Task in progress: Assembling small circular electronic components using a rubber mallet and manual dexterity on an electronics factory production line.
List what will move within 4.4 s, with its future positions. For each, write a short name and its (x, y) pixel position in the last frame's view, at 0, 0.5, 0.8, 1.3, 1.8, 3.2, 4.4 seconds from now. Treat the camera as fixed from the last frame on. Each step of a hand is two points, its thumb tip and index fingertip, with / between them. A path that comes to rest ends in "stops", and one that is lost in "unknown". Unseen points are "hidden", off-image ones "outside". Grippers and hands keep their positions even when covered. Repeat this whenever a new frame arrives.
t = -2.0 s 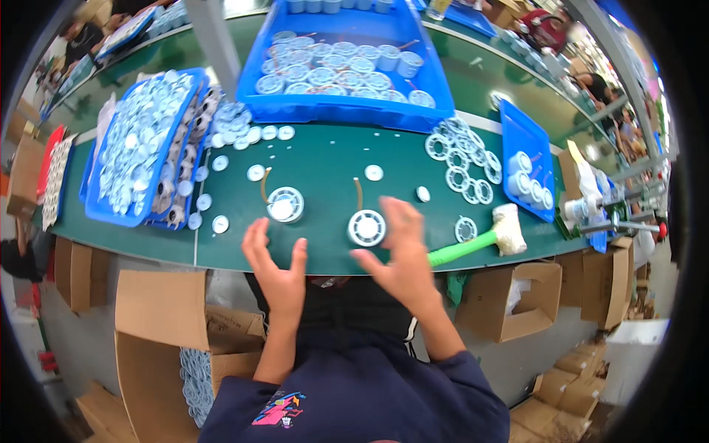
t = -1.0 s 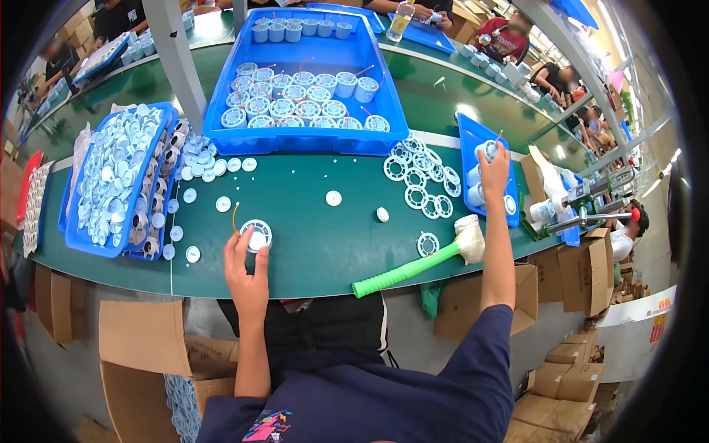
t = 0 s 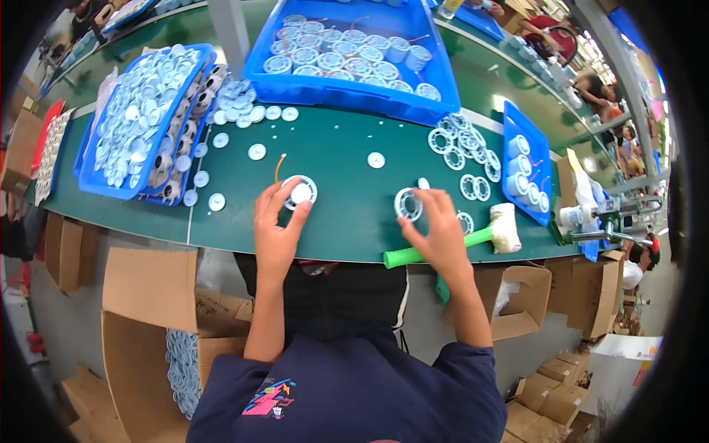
light blue wired cylindrical motor: (298, 193) (298, 194) (315, 201) (337, 210) (343, 215) stops
light blue spoked plastic ring: (409, 204) (379, 209) (382, 204) (381, 207) (341, 211) (346, 213) (352, 209)
green-handled rubber mallet: (474, 238) (474, 238) (474, 238) (474, 238) (474, 238) (465, 243) (397, 166)
left hand: (307, 204)/(297, 182) (309, 206)/(291, 178) (327, 220)/(304, 182) (348, 226)/(329, 185) (348, 231)/(329, 188) (357, 232)/(334, 196) (354, 232)/(327, 188)
right hand: (404, 219)/(416, 192) (379, 228)/(382, 195) (380, 226)/(383, 190) (380, 222)/(389, 184) (344, 232)/(353, 191) (475, 218)/(510, 219) (398, 192)/(399, 171)

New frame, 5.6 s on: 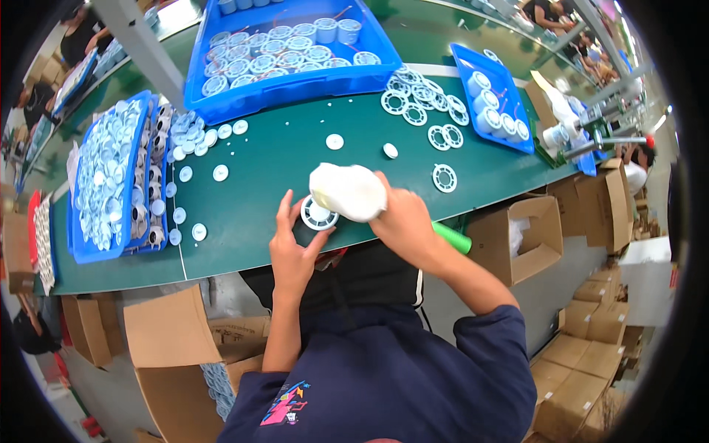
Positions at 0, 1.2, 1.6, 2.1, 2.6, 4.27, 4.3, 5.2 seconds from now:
light blue wired cylindrical motor: (319, 214) (506, 102) (508, 104) (508, 104) (508, 104) hidden hidden hidden
light blue spoked plastic ring: (319, 213) hidden (509, 103) (509, 103) (509, 103) hidden hidden hidden
green-handled rubber mallet: (377, 205) (358, 182) (359, 181) (355, 185) (493, 222) (469, 188) stops
light blue wired cylindrical motor: hidden hidden hidden hidden hidden (283, 180) (282, 184) (270, 196)
light blue wired cylindrical motor: hidden hidden hidden hidden hidden (319, 153) (317, 160) (289, 173)
pair of light blue wired motors: hidden hidden hidden hidden hidden (276, 137) (274, 143) (260, 160)
bunch of light blue plastic rings: hidden hidden hidden hidden (411, 54) (406, 82) (400, 82) (417, 114)
left hand: (330, 228)/(289, 191) (273, 226)/(259, 215) (290, 83)/(288, 64) (284, 72)/(304, 52) (283, 68)/(314, 59) (265, 167)/(292, 152) (268, 174)/(293, 159) (298, 225)/(263, 212)
right hand: (367, 206)/(370, 183) (497, 94)/(509, 93) (358, 198)/(362, 169) (353, 200)/(354, 177) (482, 222)/(497, 207) (420, 89)/(419, 76) (408, 77)/(406, 66) (424, 91)/(430, 84)

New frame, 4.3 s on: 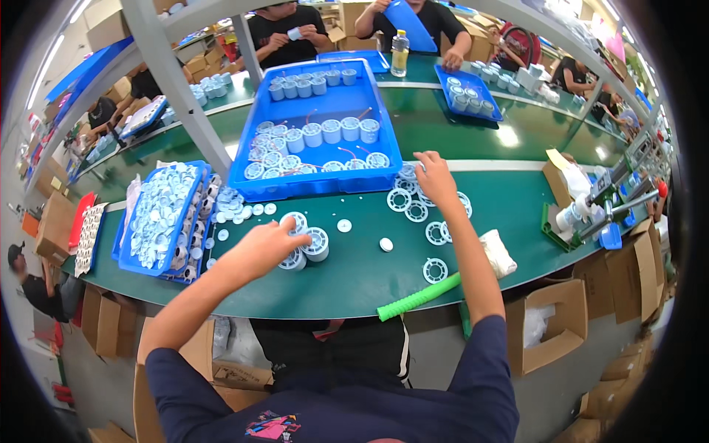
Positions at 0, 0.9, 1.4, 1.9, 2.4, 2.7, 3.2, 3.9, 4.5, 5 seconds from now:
light blue wired cylindrical motor: (291, 258) (283, 265) (294, 267) (297, 281) (305, 289) (320, 296) (359, 275) (342, 263) stops
light blue wired cylindrical motor: (316, 244) (294, 250) stops
pair of light blue wired motors: (290, 225) (280, 235) stops
small white round cap: (345, 226) (345, 226) (345, 226) (345, 226) (356, 246) (358, 245) (355, 272) (346, 261) (347, 258) hidden
light blue spoked plastic ring: hidden hidden hidden hidden hidden hidden (394, 230) (380, 269) (370, 259) (340, 261)
bunch of light blue plastic rings: (412, 176) (424, 207) (443, 217) (397, 220) stops
left hand: (283, 248)/(304, 240) (302, 293)/(275, 277) (311, 277)/(285, 253) (312, 294)/(287, 265) (318, 303)/(304, 278) (332, 310)/(316, 282) (367, 288)/(353, 258) (357, 276)/(337, 247) stops
right hand: (418, 172)/(418, 160) (434, 184)/(442, 176) (453, 198)/(461, 191) (359, 236)/(352, 221) (361, 253)/(356, 241) (367, 254)/(363, 243) (364, 281)/(362, 269) (398, 265)/(403, 271) (364, 275)/(378, 250) (338, 271)/(360, 251)

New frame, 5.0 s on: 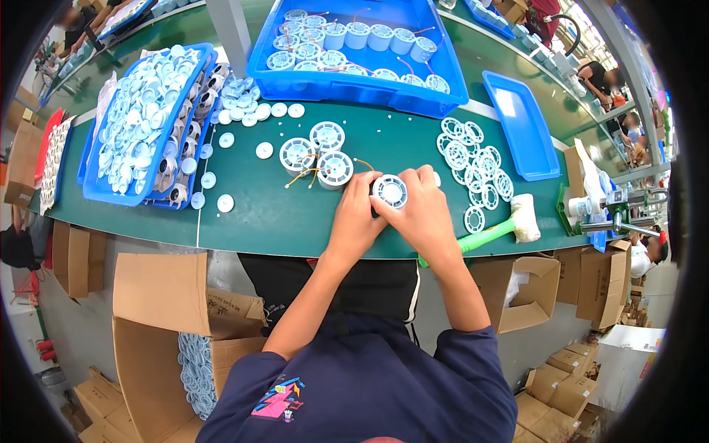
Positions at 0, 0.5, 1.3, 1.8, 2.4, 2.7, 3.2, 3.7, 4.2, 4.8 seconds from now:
green-handled rubber mallet: (495, 231) (495, 231) (500, 238) (453, 209) (441, 152) (435, 219) (454, 240) (430, 201) (424, 197) (424, 197)
light blue wired cylindrical motor: (387, 196) (387, 194) (392, 195) (392, 194) (387, 196) (377, 208) (385, 194) (384, 223) (543, 153) (530, 158)
light blue wired cylindrical motor: (335, 169) (335, 169) (335, 169) (335, 169) (335, 169) (335, 169) (335, 169) (335, 169) (335, 169) (347, 201)
small white round cap: (436, 178) (436, 178) (436, 178) (436, 178) (436, 178) (436, 178) (436, 178) (436, 178) (436, 178) (423, 192)
light blue spoked plastic ring: (389, 192) (389, 190) (394, 193) (393, 192) (390, 192) (389, 192) (387, 192) (386, 221) (546, 152) (533, 157)
left hand: (390, 211)/(379, 176) (392, 209)/(379, 176) (404, 214)/(386, 176) (403, 214)/(384, 175) (400, 215)/(368, 162) (394, 214)/(369, 161) (390, 215)/(372, 167) (377, 240)/(365, 201) (351, 210)/(331, 177) (353, 222)/(336, 184)
right hand: (376, 201)/(403, 182) (374, 198)/(404, 185) (499, 228)/(521, 223) (457, 229)/(458, 218) (449, 184)/(450, 157) (452, 218)/(448, 199) (450, 249)/(456, 234) (423, 217)/(447, 191) (531, 149)/(548, 141) (435, 184)/(433, 174)

